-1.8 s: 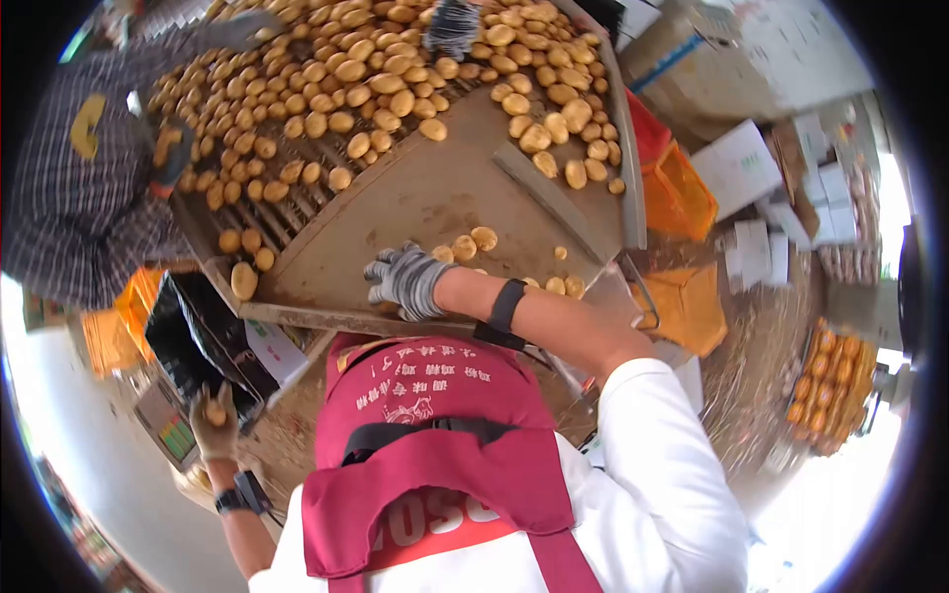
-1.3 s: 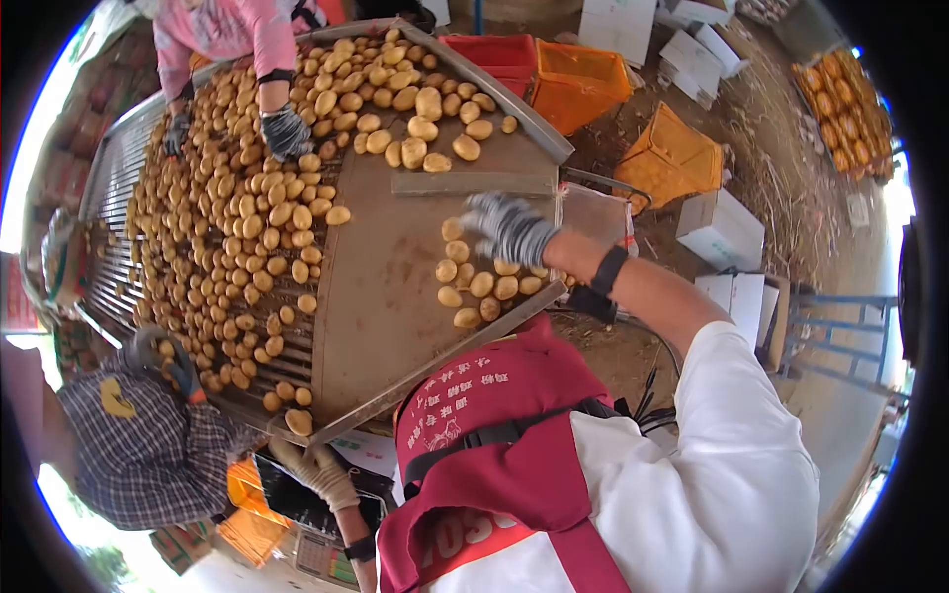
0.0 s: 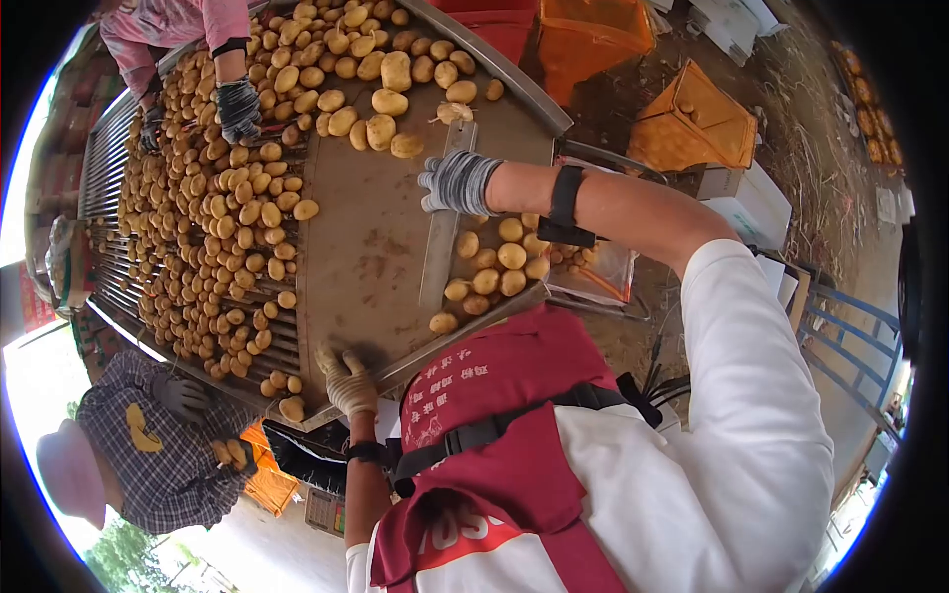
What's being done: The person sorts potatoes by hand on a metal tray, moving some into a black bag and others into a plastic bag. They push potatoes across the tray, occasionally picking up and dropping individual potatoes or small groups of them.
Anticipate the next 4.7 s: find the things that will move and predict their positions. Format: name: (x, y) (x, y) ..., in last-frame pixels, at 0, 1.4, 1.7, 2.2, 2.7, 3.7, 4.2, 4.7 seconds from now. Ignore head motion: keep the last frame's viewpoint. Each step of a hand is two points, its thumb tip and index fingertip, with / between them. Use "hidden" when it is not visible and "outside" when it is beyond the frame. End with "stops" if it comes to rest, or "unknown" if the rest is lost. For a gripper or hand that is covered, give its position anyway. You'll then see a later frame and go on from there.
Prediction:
flat metal divider bar: (443, 216) (436, 219) (447, 225) (463, 212) (486, 197) (515, 199) (516, 222) (516, 222)
cluster of small potatoes: (492, 270) (492, 268) (491, 269) (501, 259) (522, 248) (546, 238) (541, 231) (541, 231)
right hand: (446, 201)/(429, 204) (430, 245)/(422, 243) (444, 239)/(437, 237) (460, 219)/(448, 218) (482, 201)/(471, 200) (512, 204)/(501, 203) (476, 206)/(462, 191) (459, 167)/(455, 126)

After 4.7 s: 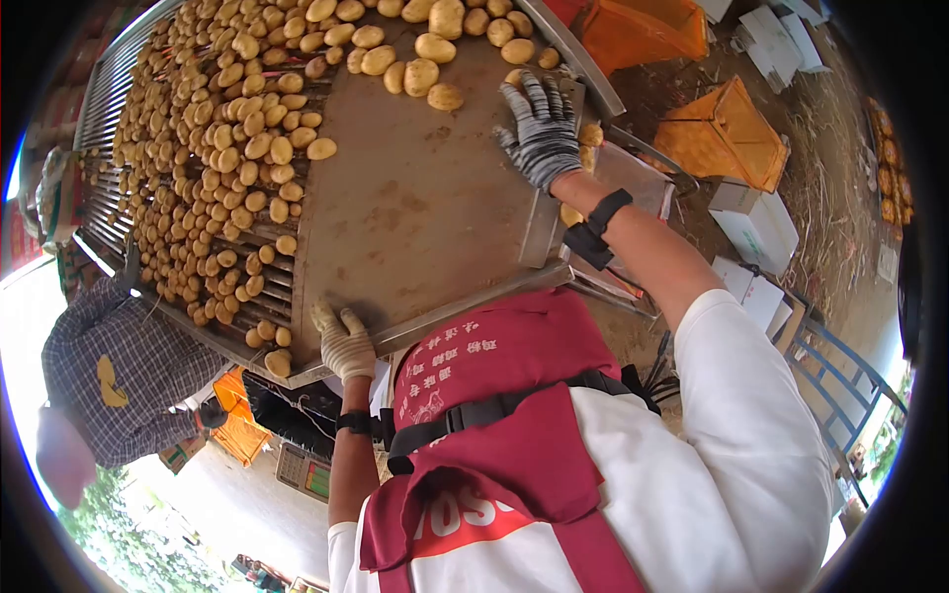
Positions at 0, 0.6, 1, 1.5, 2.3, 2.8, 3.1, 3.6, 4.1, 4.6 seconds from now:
left hand: (345, 312)/(318, 300) (359, 325)/(340, 295) (252, 332)/(224, 307) (279, 328)/(271, 313) (272, 315)/(238, 301) (290, 346)/(256, 303) (282, 336)/(260, 298) (267, 328)/(257, 299) (338, 321)/(319, 285) (329, 314)/(305, 300)
right hand: (502, 129)/(507, 85) (518, 112)/(536, 74) (522, 109)/(544, 75) unknown

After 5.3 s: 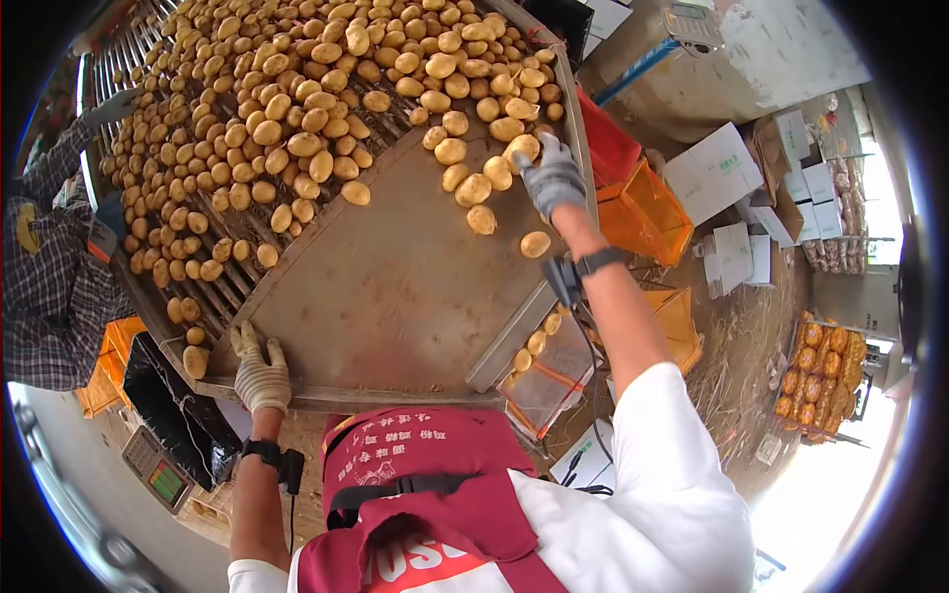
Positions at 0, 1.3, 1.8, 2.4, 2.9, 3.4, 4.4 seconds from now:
large yellow potato: (522, 153) (664, 205) hidden hidden hidden hidden hidden
pair of large potatoes: (477, 205) (477, 205) (468, 238) (512, 232) (515, 270) hidden hidden
right hand: (515, 159)/(543, 134) (689, 204)/(666, 199) (454, 241)/(457, 213) (500, 236)/(505, 214) (526, 255)/(513, 233) (661, 180)/(649, 183) (415, 63)/(440, 31)

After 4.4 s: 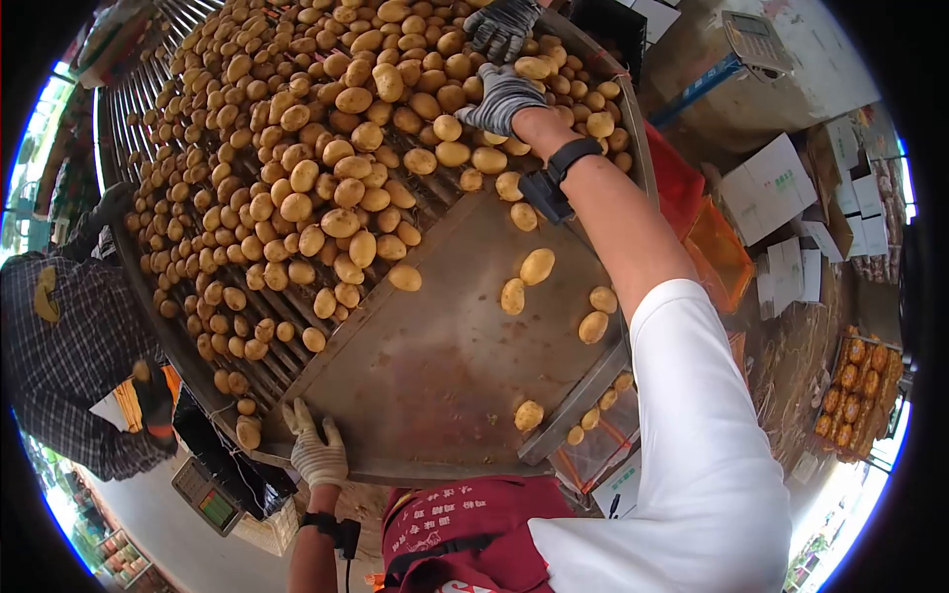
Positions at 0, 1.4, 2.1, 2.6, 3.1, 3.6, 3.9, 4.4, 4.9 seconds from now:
loose group of yellow potatoes: (497, 148) (430, 336) (489, 394) (489, 394) (489, 394) (489, 394) (489, 394) (445, 406) (445, 414)
pile of yellow potatoes: hidden (612, 167) (579, 155) (583, 173) (578, 209) (546, 287) (518, 335) (547, 365) (555, 363)
right hand: (461, 112)/(487, 66) (459, 343)/(455, 303) (554, 102)/(585, 76) (554, 126)/(580, 103) (552, 169)/(583, 139) (513, 259)/(531, 215) (475, 323)/(484, 266) (424, 468)/(402, 436) (490, 450)/(485, 413)

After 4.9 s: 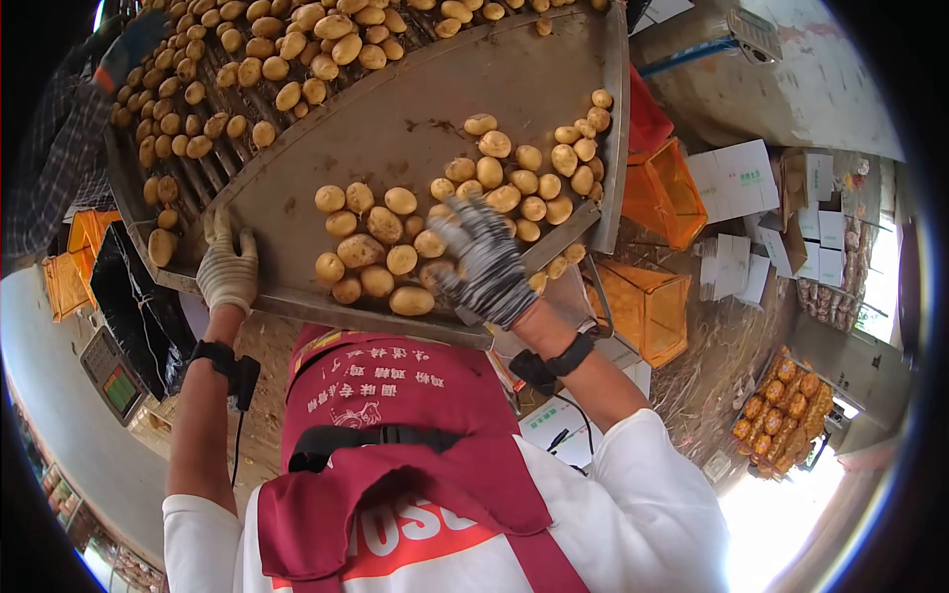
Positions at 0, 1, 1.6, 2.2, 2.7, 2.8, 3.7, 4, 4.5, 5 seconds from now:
handful of large potatoes: hidden hidden hidden hidden hidden hidden hidden (374, 215) (359, 206) (430, 303)
right hand: (432, 270)/(434, 218) (408, 224)/(412, 172) (555, 139)/(573, 115) (550, 138)/(569, 115) (383, 220)/(389, 167) (365, 238)/(362, 188) (427, 210)/(425, 157) (435, 212)/(437, 164) (365, 232)/(344, 191) (424, 291)/(415, 283)

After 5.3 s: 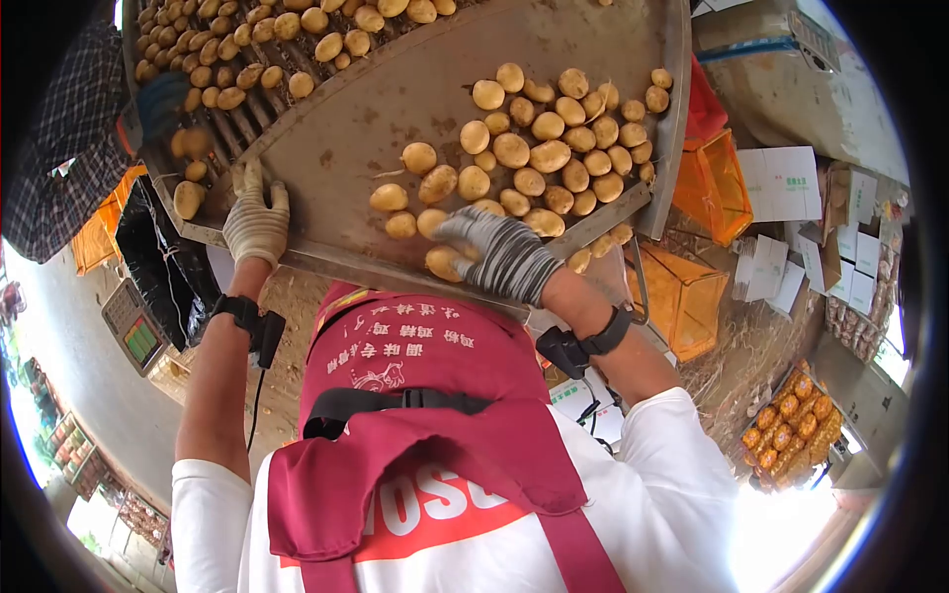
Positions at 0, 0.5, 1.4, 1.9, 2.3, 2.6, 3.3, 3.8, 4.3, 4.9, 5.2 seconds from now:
handful of large potatoes: (452, 261) (458, 263) (499, 232) (513, 230) (598, 176) (510, 219) (569, 177) (556, 187) (500, 224) (493, 229) (487, 233)
right hand: (455, 259)/(442, 234) (439, 272)/(423, 261) (500, 220)/(488, 177) (542, 199)/(497, 184) (589, 160)/(589, 131) (500, 201)/(494, 172) (548, 166)/(545, 135) (591, 167)/(544, 145) (541, 190)/(501, 178) (533, 187)/(488, 189) (520, 195)/(480, 201)

